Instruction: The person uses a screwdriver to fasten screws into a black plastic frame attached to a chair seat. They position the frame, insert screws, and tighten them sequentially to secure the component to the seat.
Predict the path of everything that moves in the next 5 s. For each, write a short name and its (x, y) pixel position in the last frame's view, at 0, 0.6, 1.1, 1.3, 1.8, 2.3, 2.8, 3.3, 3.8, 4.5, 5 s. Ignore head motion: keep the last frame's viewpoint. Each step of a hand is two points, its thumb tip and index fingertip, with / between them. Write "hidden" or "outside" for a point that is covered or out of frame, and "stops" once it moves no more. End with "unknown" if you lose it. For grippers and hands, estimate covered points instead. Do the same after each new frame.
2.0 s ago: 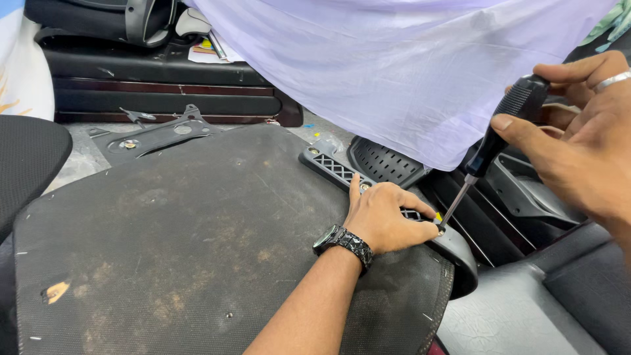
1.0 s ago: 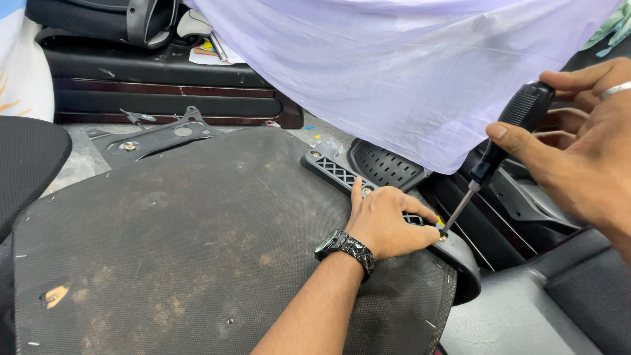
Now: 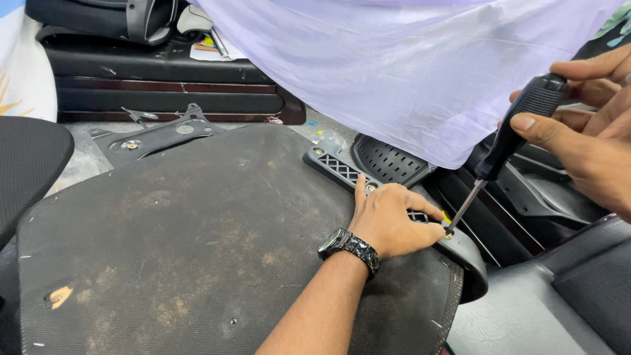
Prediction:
black-handled screwdriver: (500, 151) (495, 149) (490, 146) (498, 151) (505, 153) (506, 152) (512, 154) (511, 157) (513, 155) (502, 155) (501, 154)
right hand: (521, 114)/(560, 65) (510, 113)/(555, 63) (506, 108)/(545, 67) (507, 110)/(554, 70) (518, 120)/(561, 78) (526, 118)/(561, 80) (521, 128)/(567, 75) (516, 123)/(568, 74) (534, 128)/(555, 74) (518, 125)/(550, 68) (515, 136)/(539, 68)

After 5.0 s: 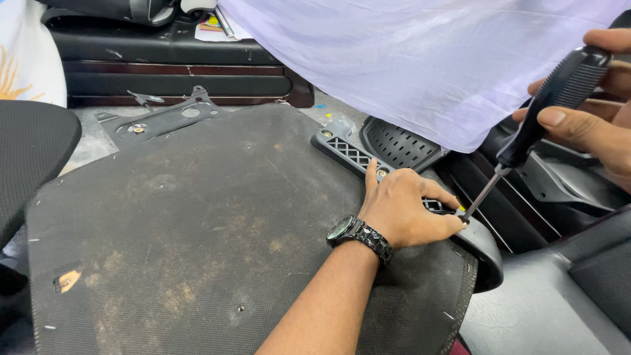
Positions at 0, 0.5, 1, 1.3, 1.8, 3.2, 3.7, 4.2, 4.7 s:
black-handled screwdriver: (527, 136) (535, 145) (533, 145) (526, 138) (545, 143) (557, 147) (621, 184) (548, 329) outside
left hand: (459, 225)/(455, 212) (460, 224)/(457, 211) (458, 224)/(457, 213) (457, 223)/(456, 211) (458, 220)/(454, 209) (463, 224)/(458, 211) (455, 217)/(450, 206) (480, 234)/(423, 192) (463, 220)/(419, 198)
right hand: (544, 116)/(575, 38) (541, 116)/(582, 58) (540, 105)/(583, 51) (543, 111)/(594, 53) (558, 107)/(543, 119) (561, 108)/outside (603, 153)/outside (522, 291)/(542, 282) (513, 325)/(532, 314)

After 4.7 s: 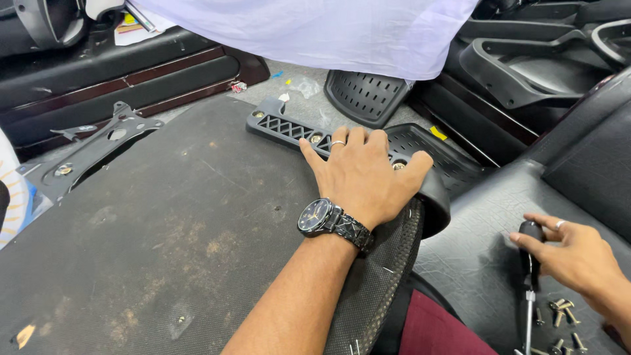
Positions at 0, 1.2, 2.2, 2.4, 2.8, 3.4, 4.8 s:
black-handled screwdriver: (530, 278) (525, 311) (561, 277) (559, 217) (576, 238) (578, 257) hidden
black chair seat with worn underside: (182, 245) (182, 245) (182, 245) (182, 245) (182, 245) (182, 245) (226, 269)
left hand: (421, 156)/(375, 145) (430, 151)/(386, 144) (429, 145)/(388, 137) (430, 145)/(389, 137) (434, 145)/(393, 138) (430, 147)/(396, 140) (102, 264)/(19, 300)
right hand: (515, 239)/(534, 221) (541, 333)/(531, 299) (517, 258)/(526, 250) (535, 189)/(551, 190) (572, 195)/(578, 218) (507, 130)/(511, 142) (341, 182)/(387, 165)

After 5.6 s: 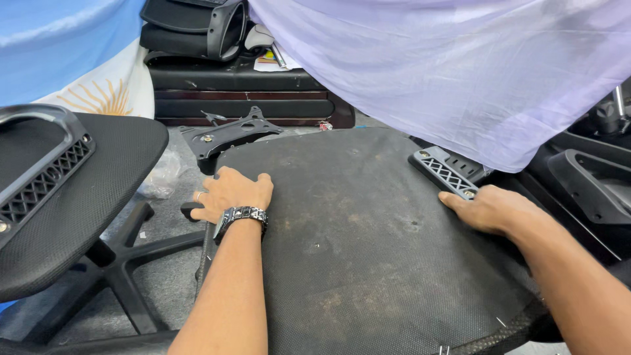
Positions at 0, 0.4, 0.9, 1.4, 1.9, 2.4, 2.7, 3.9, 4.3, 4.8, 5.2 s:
black chair seat with worn underside: (360, 242) (356, 240) (358, 239) (350, 240) (356, 241) (356, 237) (358, 235) (361, 234) (364, 225) (386, 222) (394, 210)
black plastic lattice armrest: (456, 181) (436, 170) (436, 171) (444, 179) (445, 177) (443, 180) (443, 180) (444, 176) (453, 175) (493, 172) (507, 167)
black plastic lattice armrest: (47, 176) (47, 176) (47, 176) (47, 176) (58, 172) outside (128, 177) (220, 246) (231, 230) (252, 219) (244, 209)
left hand: (261, 182)/(227, 180) (254, 181)/(223, 181) (247, 186)/(211, 190) (228, 193)/(193, 213) (47, 219)/outside (5, 144)/(10, 185) (140, 244)/(102, 275) (220, 311)/(183, 328) (230, 267)/(236, 271) (244, 255)/(254, 256) (240, 249)/(249, 249)
right hand: (443, 197)/(485, 214) (415, 175)/(458, 189) (417, 176)/(462, 197) (425, 186)/(476, 205) (427, 184)/(476, 207) (429, 188)/(475, 209) (429, 187)/(472, 209) (427, 185)/(474, 205) (437, 181)/(483, 199) (476, 180)/(522, 201) (487, 175)/(545, 192)

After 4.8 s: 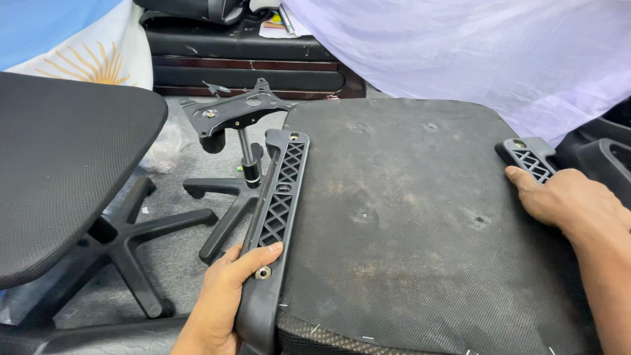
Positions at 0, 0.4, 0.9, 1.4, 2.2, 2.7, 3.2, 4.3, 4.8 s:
black chair seat with worn underside: (409, 215) (420, 201) (400, 206) (415, 204) (426, 202) stops
black plastic lattice armrest: (534, 166) (553, 161) (533, 170) (568, 179) (604, 300) stops
black plastic lattice armrest: (279, 205) (270, 198) (243, 212) (250, 225) (236, 270) (225, 289) (218, 296) stops
brass-coloured screw: hidden hidden hidden hidden hidden hidden hidden (188, 333) outside
left hand: (271, 244)/(279, 245) (271, 237)/(277, 237) (240, 268)/(239, 249) (243, 280)/(249, 259) (203, 286)/(240, 274) outside outside (197, 353)/(202, 327) outside
right hand: (513, 173)/(563, 197) (528, 168)/(591, 189) (513, 176)/(576, 187) (540, 181)/(594, 197) (250, 313)/(256, 244) (248, 319)/(252, 249) (244, 326)/(250, 251) outside/(262, 236) outside/(259, 242)

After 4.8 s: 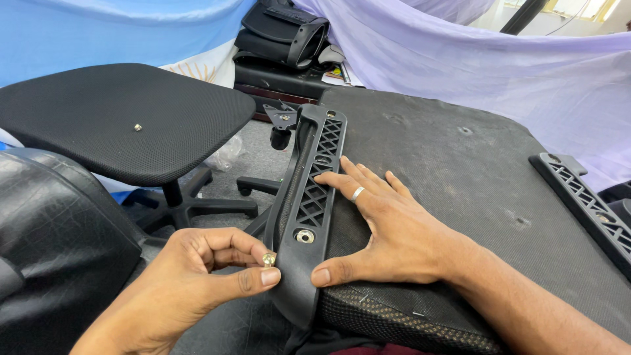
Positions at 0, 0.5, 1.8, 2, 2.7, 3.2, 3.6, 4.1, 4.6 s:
black plastic lattice armrest: (315, 181) (315, 185) (310, 183) (304, 190) (306, 191) (307, 194) (307, 193) stops
brass-coloured screw: (268, 259) (269, 276) (301, 261) (288, 279) (291, 278) (274, 215) (293, 248) hidden hidden
left hand: (273, 279)/(267, 270) (271, 297)/(265, 291) (298, 279)/(282, 283) (291, 291)/(275, 290) (295, 289)/(276, 293) (272, 232)/(267, 230) (292, 264)/(289, 253) (305, 255)/(304, 248) (304, 254)/(307, 247)
right hand: (323, 283)/(327, 178) (323, 289)/(323, 178) (323, 309)/(314, 173) (321, 309)/(314, 184) (322, 307)/(315, 185) (323, 311)/(316, 191) (325, 307)/(317, 191) stops

